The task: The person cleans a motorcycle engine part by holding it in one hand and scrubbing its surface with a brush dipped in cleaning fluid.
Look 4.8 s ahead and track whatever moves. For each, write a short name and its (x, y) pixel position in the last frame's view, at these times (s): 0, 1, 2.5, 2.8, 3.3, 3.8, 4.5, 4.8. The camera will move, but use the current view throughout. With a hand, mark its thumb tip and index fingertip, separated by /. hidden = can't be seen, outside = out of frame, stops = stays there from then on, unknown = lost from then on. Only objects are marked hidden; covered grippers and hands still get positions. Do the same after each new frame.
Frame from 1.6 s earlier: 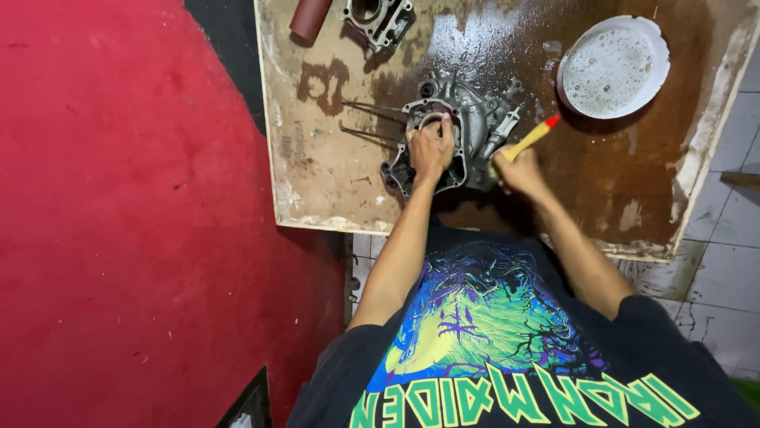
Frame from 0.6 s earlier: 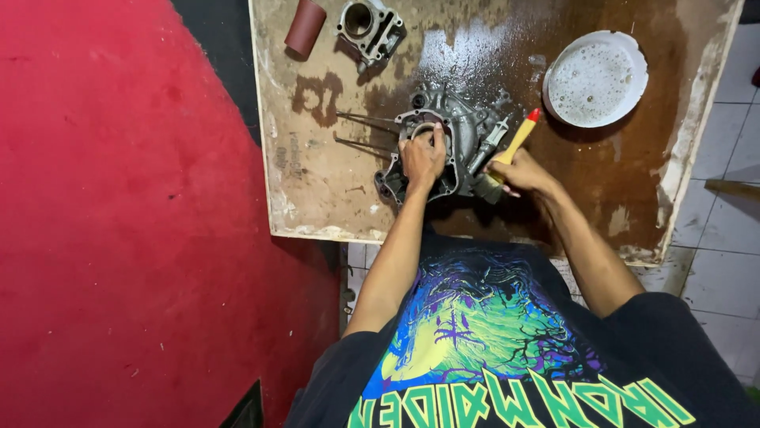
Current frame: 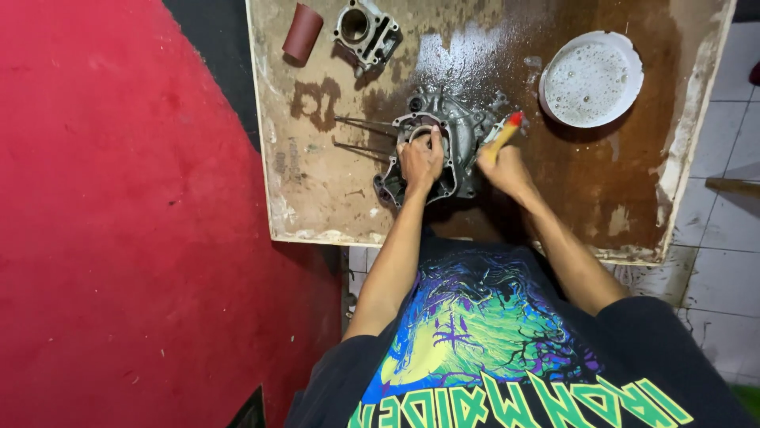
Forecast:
yellow brush with red tip: (498, 143) (514, 143) (503, 152) (522, 142) (644, 78) (584, 66) (594, 69) (613, 80)
right hand: (482, 151)/(485, 158) (492, 140)/(492, 146) (477, 160)/(480, 165) (492, 138)/(491, 144) (620, 69)/(613, 65) (574, 70)/(574, 58) (609, 57)/(589, 53) (598, 89)/(611, 94)

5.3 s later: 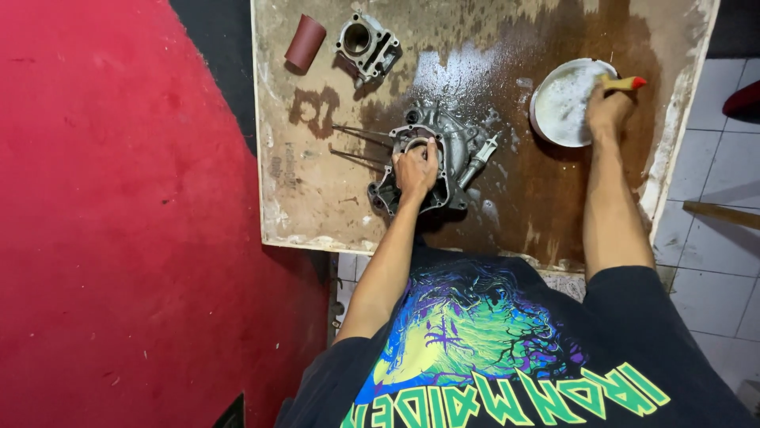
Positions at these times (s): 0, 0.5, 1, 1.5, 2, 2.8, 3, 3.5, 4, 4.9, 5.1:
yellow brush with red tip: (613, 84) (613, 106) (526, 156) (522, 121) (514, 159) (513, 149) (510, 156) (529, 152) (508, 155) (519, 164) (536, 146)
left hand: (434, 140)/(431, 155) (433, 139)/(431, 156) (447, 142)/(432, 159) (452, 147)/(429, 164) stops
right hand: (597, 80)/(602, 83) (594, 99)/(596, 91) (502, 152)/(502, 148) (493, 119)/(492, 118) (491, 164)/(490, 165) (501, 141)/(500, 143) (485, 160)/(485, 164) (514, 145)/(517, 137) (495, 147)/(498, 145) (504, 165)/(499, 166) (516, 139)/(512, 135)

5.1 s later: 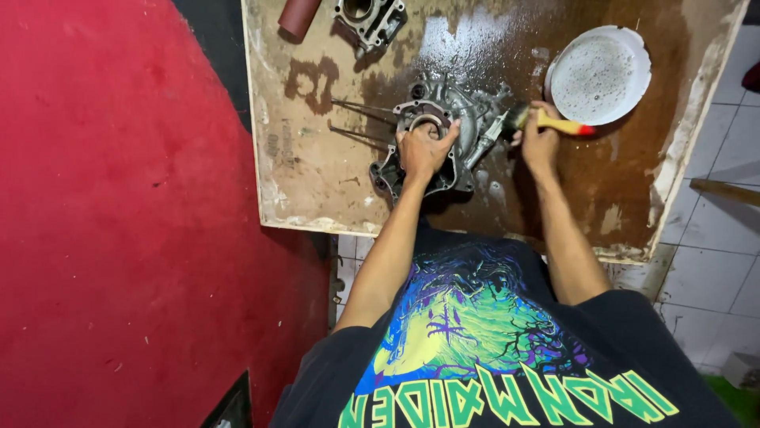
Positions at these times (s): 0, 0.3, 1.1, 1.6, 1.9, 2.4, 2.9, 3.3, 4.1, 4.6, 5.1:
yellow brush with red tip: (549, 122) (490, 172) (483, 133) (489, 175) (497, 98) (470, 199) (484, 133) (470, 143) (500, 115) (488, 195) (589, 130)
left hand: (461, 125)/(435, 138) (458, 125)/(435, 137) (443, 119)/(432, 139) (439, 118)/(434, 137) (441, 117)/(436, 134) (438, 113)/(434, 129) (435, 114)/(433, 129) (436, 113)/(440, 129) (434, 117)/(437, 131) (443, 120)/(430, 135) (449, 139)/(428, 139)
right hand: (527, 115)/(524, 110) (476, 162)/(476, 153) (465, 139)/(461, 135) (468, 173)/(463, 173) (468, 94)/(462, 101) (452, 197)/(449, 196) (460, 131)/(456, 131) (454, 157)/(454, 155) (476, 121)/(470, 118) (472, 182)/(470, 173) (574, 114)/(582, 108)

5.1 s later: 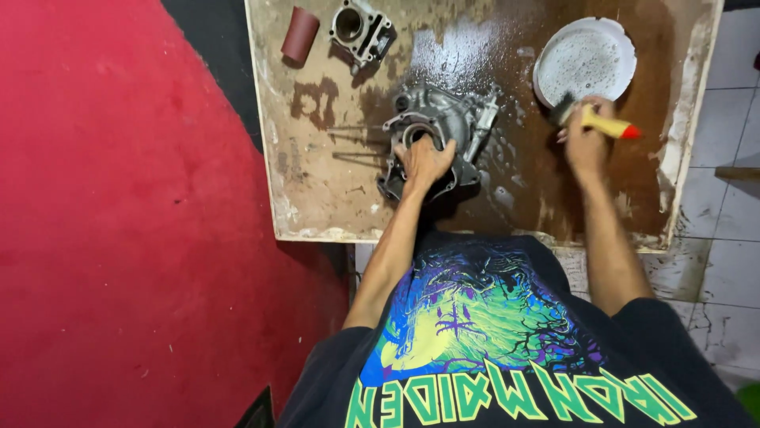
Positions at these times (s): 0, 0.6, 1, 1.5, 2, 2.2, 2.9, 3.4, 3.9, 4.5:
yellow brush with red tip: (594, 121) (599, 71) (628, 84) (641, 98) (517, 127) (518, 116) (517, 106) (506, 143) (526, 149) (516, 151)
left hand: (453, 142)/(434, 144) (435, 107)/(444, 147) (441, 118)/(435, 151) stops
right hand: (576, 107)/(584, 101) (586, 66)/(586, 67) (612, 69)/(610, 72) (641, 79)/(633, 77) (492, 125)/(489, 121) (492, 108)/(489, 104) (491, 100)/(491, 96) (487, 144)/(487, 136) (497, 144)/(497, 143) (504, 141)/(504, 139)

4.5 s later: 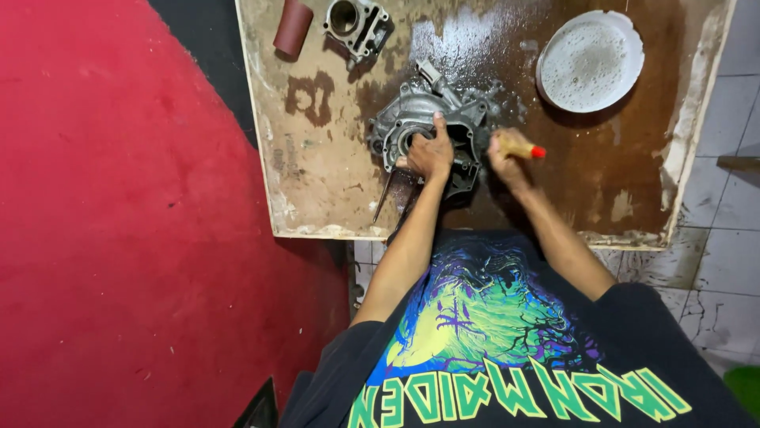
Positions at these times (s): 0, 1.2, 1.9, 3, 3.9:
yellow brush with red tip: (514, 147) (516, 107) (516, 135) (657, 75) (643, 78)
left hand: (440, 114)/(431, 146) (438, 113)/(432, 146) (447, 137)/(418, 135) (402, 134)/(363, 115) (426, 143)/(369, 122)
right hand: (501, 137)/(502, 135) (486, 107)/(483, 107) (489, 139)/(490, 140) (654, 54)/(646, 59) (619, 68)/(627, 61)

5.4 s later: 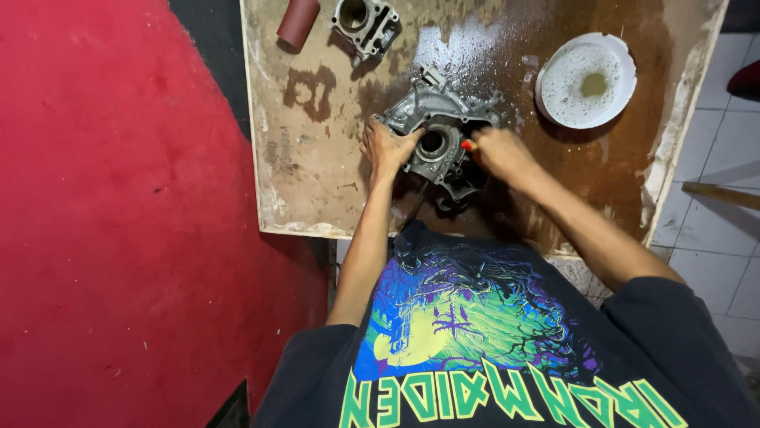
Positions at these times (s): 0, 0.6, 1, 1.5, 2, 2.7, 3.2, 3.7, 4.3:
yellow brush with red tip: (474, 144) (492, 126) (494, 123) (488, 131) (473, 143) (482, 128) (498, 152) (510, 177) (483, 146)
right hand: (494, 139)/(473, 132) (486, 144)/(491, 145) (483, 140)/(495, 148) (482, 132)/(491, 148) (469, 137)/(480, 154) (473, 130)/(484, 148) (487, 143)/(482, 148) (503, 160)/(499, 160) (475, 134)/(481, 140)

